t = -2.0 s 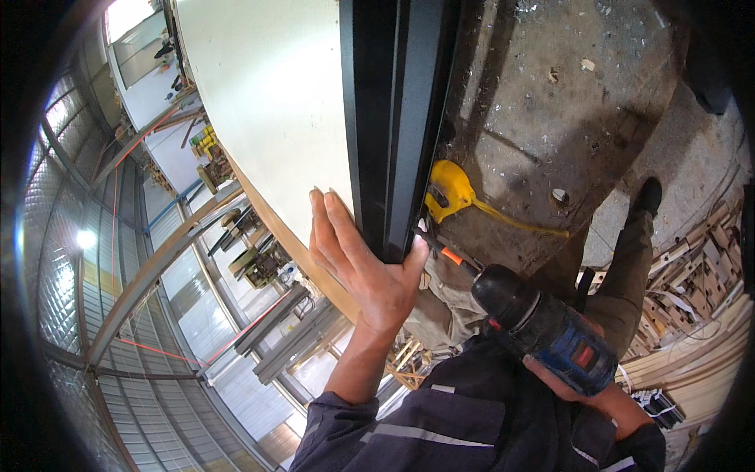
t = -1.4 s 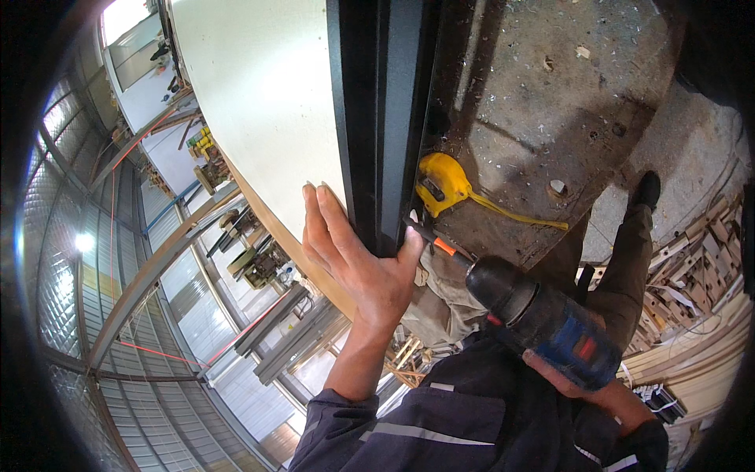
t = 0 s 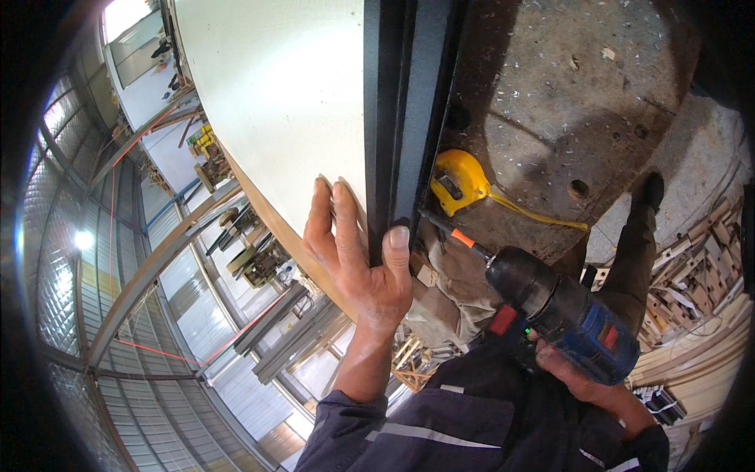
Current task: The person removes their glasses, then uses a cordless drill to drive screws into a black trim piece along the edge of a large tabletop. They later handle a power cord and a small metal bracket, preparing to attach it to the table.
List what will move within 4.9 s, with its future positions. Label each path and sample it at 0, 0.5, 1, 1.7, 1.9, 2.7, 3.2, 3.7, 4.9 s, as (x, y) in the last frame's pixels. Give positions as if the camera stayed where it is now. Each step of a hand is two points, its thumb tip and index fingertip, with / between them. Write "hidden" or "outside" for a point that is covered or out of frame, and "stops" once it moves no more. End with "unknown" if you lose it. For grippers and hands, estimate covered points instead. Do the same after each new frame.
blue and black cordless drill: (560, 316) (560, 315) (563, 313) (556, 312) (553, 313) (564, 303) (566, 286) (634, 332) (638, 346)
left hand: (402, 226)/(338, 186) (412, 224)/(342, 185) (396, 221)/(343, 184) (408, 219)/(336, 180) (410, 219)/(338, 179) (415, 209)/(341, 175) (410, 200)/(338, 172) (409, 206)/(358, 183) (420, 327)/(420, 325)
right hand: (532, 371)/(547, 321) (533, 365)/(542, 322) (535, 361)/(546, 325) (529, 364)/(547, 305) (529, 362)/(546, 306) (543, 346)/(544, 322) (537, 321)/(546, 300) (610, 354)/(627, 324) (628, 367)/(639, 342)

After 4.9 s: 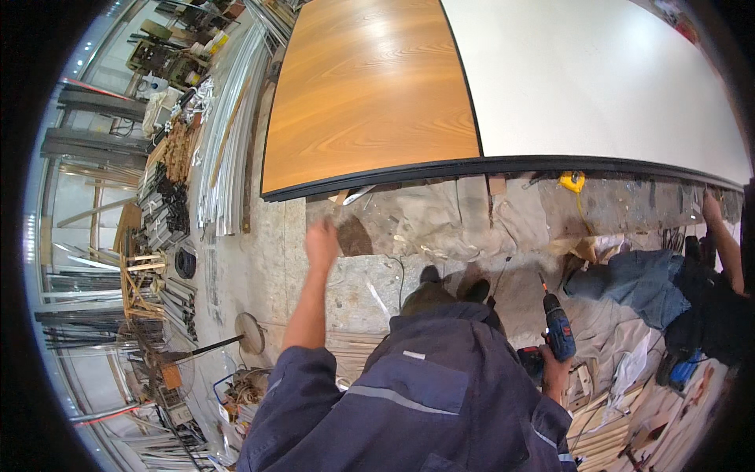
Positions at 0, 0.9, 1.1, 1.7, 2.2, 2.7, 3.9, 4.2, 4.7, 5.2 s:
blue and black cordless drill: (554, 333) (489, 312) (516, 299) (570, 251) (524, 203) (393, 212) (224, 146) (302, 83) (295, 87) (295, 87)
left hand: (333, 225)/(330, 224) (408, 232)/(403, 199) (430, 215)/(422, 181) (489, 210)/(476, 174) (458, 249)/(459, 239) (360, 313)/(363, 323) (316, 336)/(321, 340) (278, 313)/(284, 319) (241, 249)/(244, 254) (235, 215)/(236, 217)
right hand: (542, 348)/(551, 334) (481, 338)/(497, 313) (504, 331)/(522, 303) (564, 288)/(581, 260) (536, 247)/(543, 216) (441, 237)/(438, 214) (263, 156)/(271, 116) (346, 89)/(345, 65) (334, 90)/(343, 74) (301, 177)/(308, 178)

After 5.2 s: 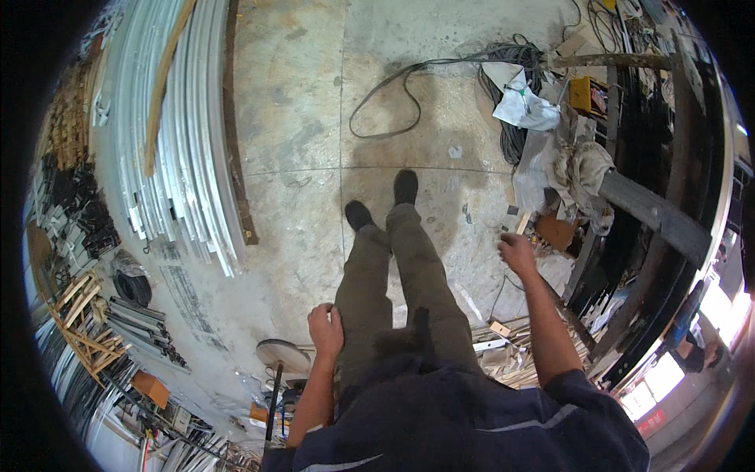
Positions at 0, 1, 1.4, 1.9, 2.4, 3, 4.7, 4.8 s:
long black rubber strip: (392, 88) (397, 102) (397, 90) (511, 103) (520, 316) (380, 397) hidden (432, 390)
left hand: (335, 309)/(331, 308) (313, 286)/(306, 284) (308, 272)/(299, 269) (341, 264)/(332, 263) (455, 253)/(465, 281) (366, 327)/(355, 334) (328, 292)/(322, 276) (307, 255)/(298, 238)
right hand: (500, 245)/(501, 238) (419, 131)/(424, 126) (412, 114)/(413, 116) (453, 175)/(446, 174) (410, 377)/(402, 381) (312, 459)/(312, 449) unknown

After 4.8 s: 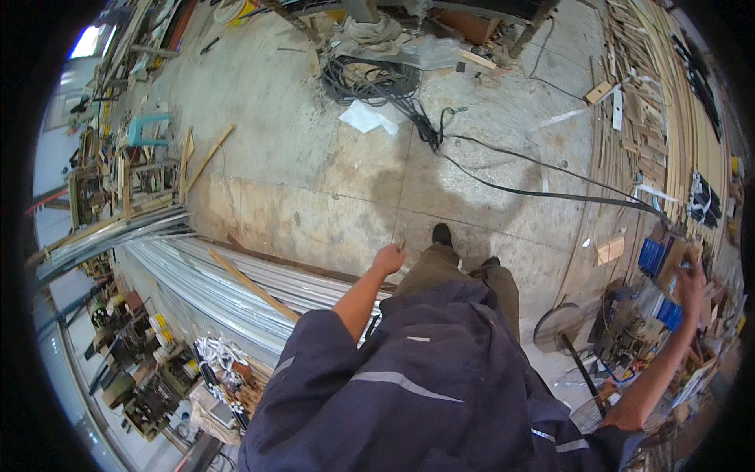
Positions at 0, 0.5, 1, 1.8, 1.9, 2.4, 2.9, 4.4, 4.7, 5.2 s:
long black rubber strip: (549, 191) (480, 159) (480, 159) (384, 113) (389, 115) (377, 121) (416, 125) (546, 325) (590, 321) (595, 344)
left hand: (406, 252)/(398, 254) (389, 309)/(387, 314) (408, 261)/(409, 270) (391, 194)/(394, 200) (389, 191)/(392, 197) (388, 184)/(390, 188) (424, 325)/(425, 330) (499, 291)/(487, 287) (598, 367)/(593, 359) (491, 261)/(487, 254)
right hand: (685, 266)/(691, 250) (481, 158)/(483, 158) (411, 123)/(415, 123) (365, 110)/(367, 104) (372, 111)/(373, 104) (373, 122)/(380, 123) (440, 143)/(448, 150) (655, 413)/(657, 404) (627, 360)/(629, 344) (672, 427)/(677, 422)

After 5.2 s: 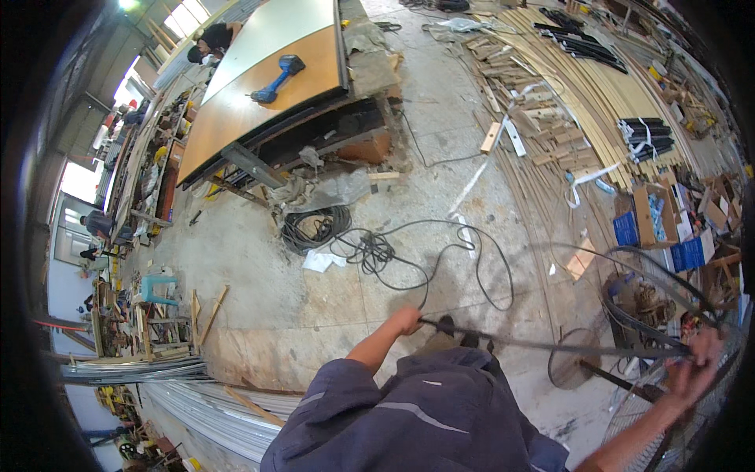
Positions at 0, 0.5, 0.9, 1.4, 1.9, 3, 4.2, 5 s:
long black rubber strip: (531, 345) (531, 342) (497, 266) (538, 249) (519, 273) (534, 278) (500, 242) (404, 7)
left hand: (422, 326)/(418, 323) (399, 338)/(392, 341) (595, 283)/(585, 279) (532, 267)/(526, 275) (408, 341)/(399, 343) (522, 302)/(515, 299) (260, 382)/(268, 393) (238, 95)/(244, 110)

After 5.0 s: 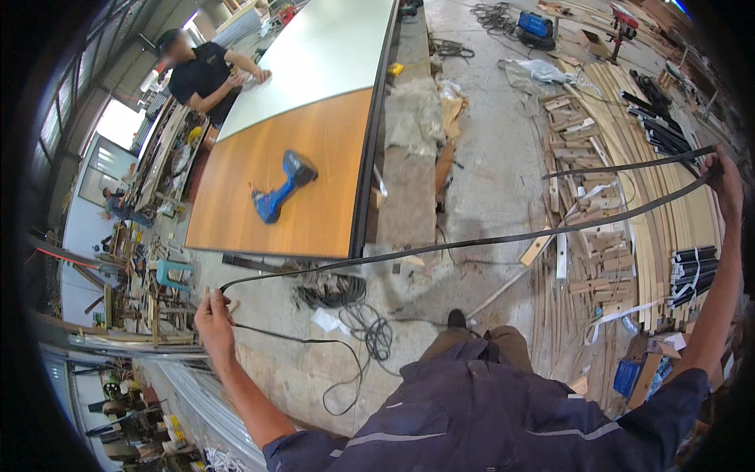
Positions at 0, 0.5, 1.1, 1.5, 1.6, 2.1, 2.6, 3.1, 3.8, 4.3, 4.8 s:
long black rubber strip: (460, 244) (483, 96) (462, 10) (459, 9) (454, 6) (482, 6) outside outside outside outside outside
left hand: (213, 290)/(225, 304) (226, 152)/(237, 171) (266, 85)/(269, 105) (306, 81)/(307, 97) (303, 83)/(305, 99) (301, 106)/(301, 121) (301, 85)/(298, 99) (303, 72)/(302, 84) outside outside outside
right hand: (716, 145)/(711, 157) (644, 66)/(639, 68) (585, 8)/(582, 11) outside outside outside outside outside unknown

